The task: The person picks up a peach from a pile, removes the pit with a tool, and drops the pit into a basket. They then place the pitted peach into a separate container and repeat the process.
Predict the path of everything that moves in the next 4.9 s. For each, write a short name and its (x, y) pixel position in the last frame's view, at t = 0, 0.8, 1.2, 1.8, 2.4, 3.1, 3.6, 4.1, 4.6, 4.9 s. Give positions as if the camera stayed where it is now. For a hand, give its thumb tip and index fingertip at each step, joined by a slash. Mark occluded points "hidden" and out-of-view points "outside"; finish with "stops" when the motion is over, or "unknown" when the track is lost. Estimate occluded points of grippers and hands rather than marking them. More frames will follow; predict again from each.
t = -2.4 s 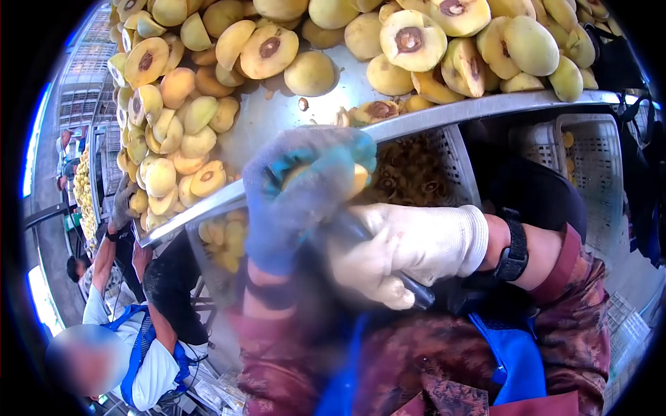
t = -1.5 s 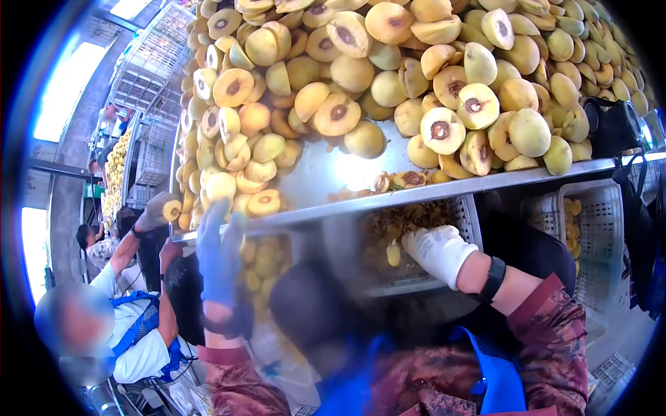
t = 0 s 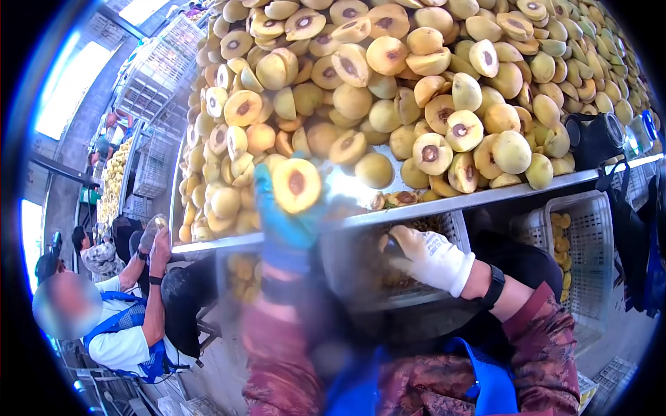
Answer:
black-handled pitting tool: (391, 245) (366, 224) (366, 235) (374, 243) (371, 264) (374, 261) (394, 269) (395, 236) (415, 163) (430, 168)
yellow peach half: (296, 185) (346, 212) (350, 216) (364, 213) (363, 229) (343, 212) hidden hidden hidden hidden
yellow peach half: (349, 147) (349, 147) (349, 147) (349, 147) (349, 147) (349, 147) (349, 147) (363, 154) (352, 158) (352, 156)
left hand: (259, 171)/(296, 158) (317, 200)/(341, 177) (336, 209)/(337, 180) (348, 196)/(369, 180) (378, 225)/(385, 210) (317, 190)/(344, 181) (289, 165)/(278, 150) (357, 162)/(355, 132) (350, 169)/(339, 144) (347, 152)/(328, 129)
right hand: (392, 262)/(392, 239) (369, 230)/(371, 223) (368, 246)/(372, 231) (369, 259)/(373, 239) (365, 283)/(370, 275) (383, 271)/(374, 251) (407, 272)/(405, 268) (395, 248)/(397, 228) (401, 175)/(410, 153) (417, 182)/(422, 161)

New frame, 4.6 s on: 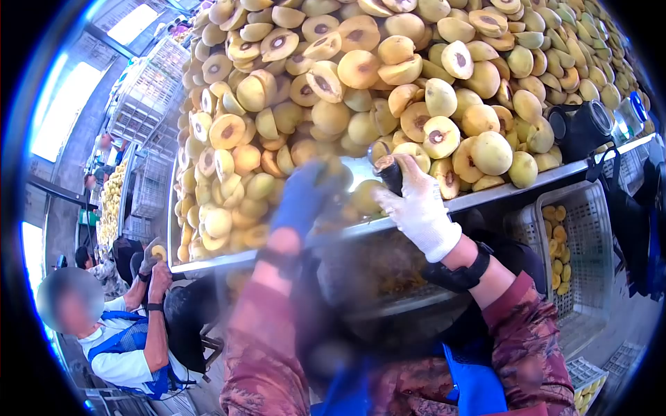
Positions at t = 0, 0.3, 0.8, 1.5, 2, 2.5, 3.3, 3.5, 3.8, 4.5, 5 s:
black-handled pitting tool: (390, 175) (405, 178) (398, 173) (351, 222) (366, 233) (360, 238) (361, 258) (364, 259) (362, 257) (355, 256) (356, 253)
yellow peach half: (333, 173) (334, 170) (337, 170) (345, 221) (338, 222) (338, 229) (348, 233) stops
left hand: (331, 184)/(320, 160) (328, 168)/(309, 146) (341, 180)/(341, 156) (324, 210)/(347, 193) (296, 203)/(332, 184) (320, 217)/(328, 196) (329, 224)/(343, 201) (327, 219)/(347, 203) (330, 221)/(340, 204) (332, 224)/(336, 203) (342, 227)/(335, 201)
right hand: (377, 188)/(384, 166) (393, 194)/(397, 172) (385, 192)/(389, 168) (360, 219)/(352, 205) (355, 247)/(367, 227) (358, 253)/(365, 232) (357, 278)/(361, 255) (359, 276)/(364, 255) (357, 273)/(359, 251) (352, 273)/(347, 266) (351, 276)/(351, 272)

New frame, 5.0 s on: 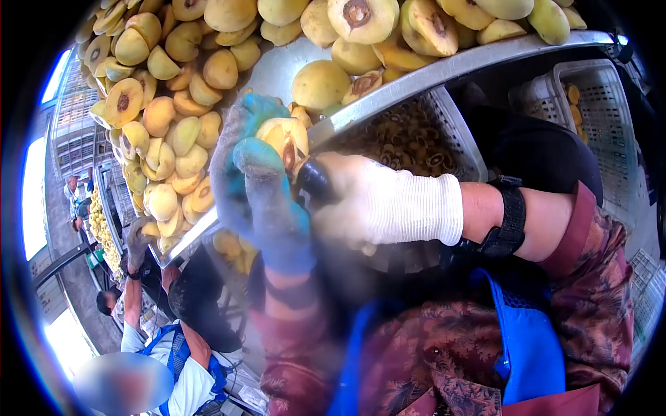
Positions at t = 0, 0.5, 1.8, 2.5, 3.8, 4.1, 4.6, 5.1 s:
black-handled pitting tool: (315, 181) (303, 166) (313, 213) (297, 250) hidden hidden (328, 161) (314, 146)
yellow peach half: (283, 148) (259, 145) (272, 162) (274, 183) hidden hidden hidden hidden
yellow peach half: (321, 86) (321, 86) (321, 86) (321, 86) (321, 86) (338, 74) (226, 128) (266, 148)
left hand: (258, 153)/(242, 114) (222, 141)/(216, 107) (273, 165)/(278, 108) (288, 195)/(300, 121) (265, 137)/(234, 91) (372, 83)/(328, 54) (153, 131)/(210, 86) (195, 150)/(257, 93)
right hand: (317, 223)/(318, 211) (305, 186)/(305, 150) (310, 269)/(330, 272) (306, 311)/(331, 297) (390, 184)/(389, 177) (384, 196)/(387, 180) (327, 199)/(327, 149) (310, 170)/(315, 127)

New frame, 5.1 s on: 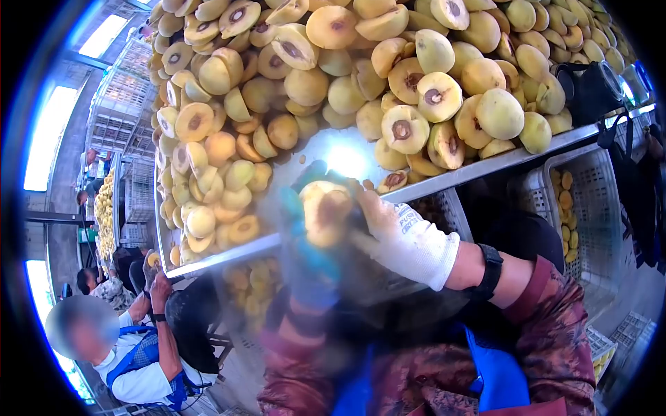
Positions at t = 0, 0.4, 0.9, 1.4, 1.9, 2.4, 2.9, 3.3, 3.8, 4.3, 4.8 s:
black-handled pitting tool: (357, 218) (352, 231) (353, 245) (363, 258) (366, 264) (376, 274) (366, 266) hidden hidden hidden (383, 203)
yellow peach half: (326, 212) (327, 209) (334, 216) (350, 224) (352, 223) (357, 234) (350, 224) (341, 230) hidden hidden hidden
yellow peach half: (405, 129) (405, 129) (405, 129) (405, 129) (405, 129) (405, 129) (405, 129) (405, 129) (405, 129) (401, 135) (341, 209)
left hand: (294, 203)/(332, 176) (303, 208)/(311, 171) (308, 209)/(321, 178) (356, 218)/(363, 191) (364, 227)/(362, 191) (365, 246)/(379, 212) (320, 220)/(357, 182) (327, 212)/(344, 187) (330, 184)/(303, 137) (400, 150)/(390, 120) (300, 193)/(326, 178)
right hand: (352, 234)/(360, 206) (346, 249)/(354, 226) (357, 266)/(357, 245) (361, 279)/(362, 255) (360, 288)/(358, 266) (367, 308)/(379, 306) (354, 299)/(363, 291) (381, 245)/(383, 236) (418, 243)/(417, 241) (427, 215)/(433, 201) (364, 213)/(359, 163)

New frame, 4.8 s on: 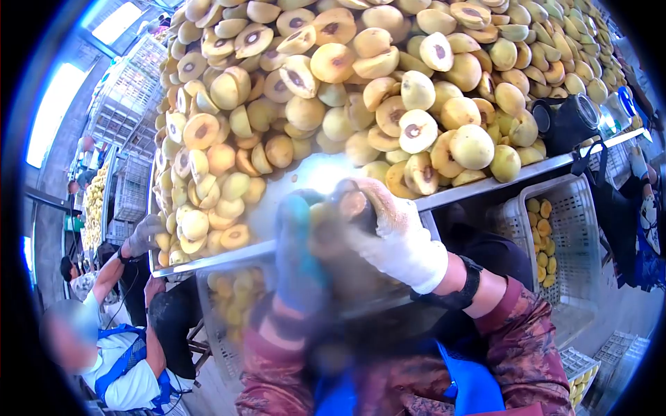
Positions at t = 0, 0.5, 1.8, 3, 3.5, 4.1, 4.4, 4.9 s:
black-handled pitting tool: (361, 216) hidden (336, 241) (333, 256) (340, 256) (350, 276) (348, 281) (356, 295)
yellow peach half: (327, 220) (322, 228) (306, 231) (320, 238) (331, 235) (329, 244) (336, 249) (339, 265)
left hand: (295, 203)/(317, 194) (291, 211)/(304, 182) (268, 207)/(304, 197) (291, 224)/(311, 213) (303, 213)/(330, 203) (350, 248)/(355, 234) (356, 251)/(358, 236) (352, 277)/(362, 254)
right hand: (346, 224)/(344, 183) (344, 232)/(317, 209) (330, 254)/(341, 232) (331, 269)/(332, 250) (333, 282)/(330, 268) (341, 303)/(339, 287) (340, 305)/(341, 297) (349, 320)/(357, 315)

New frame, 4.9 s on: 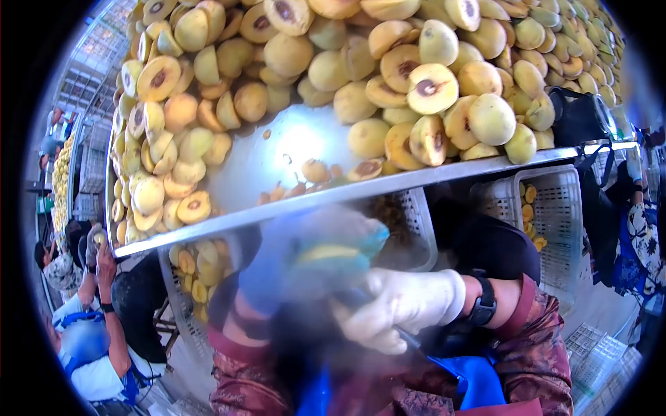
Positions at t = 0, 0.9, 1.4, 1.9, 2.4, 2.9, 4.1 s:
black-handled pitting tool: (356, 297) hidden hidden hidden hidden (342, 231) (345, 174)
yellow peach half: (330, 254) (291, 217) hidden hidden hidden hidden hidden
yellow peach half: hidden hidden hidden outside (239, 80) (245, 122) (314, 210)
left hand: (351, 273)/(362, 241) (245, 173)/(312, 175) (190, 197)/(150, 139) (276, 40)/(306, 1) (242, 95)/(237, 61) (221, 119)/(237, 100) (284, 191)/(301, 163)
right hand: (351, 333)/(357, 323) (334, 273)/(339, 250) (368, 260)/(364, 257) (362, 260)/(364, 257) (355, 274)/(348, 267) (331, 260)/(331, 224) (341, 190)/(341, 156)

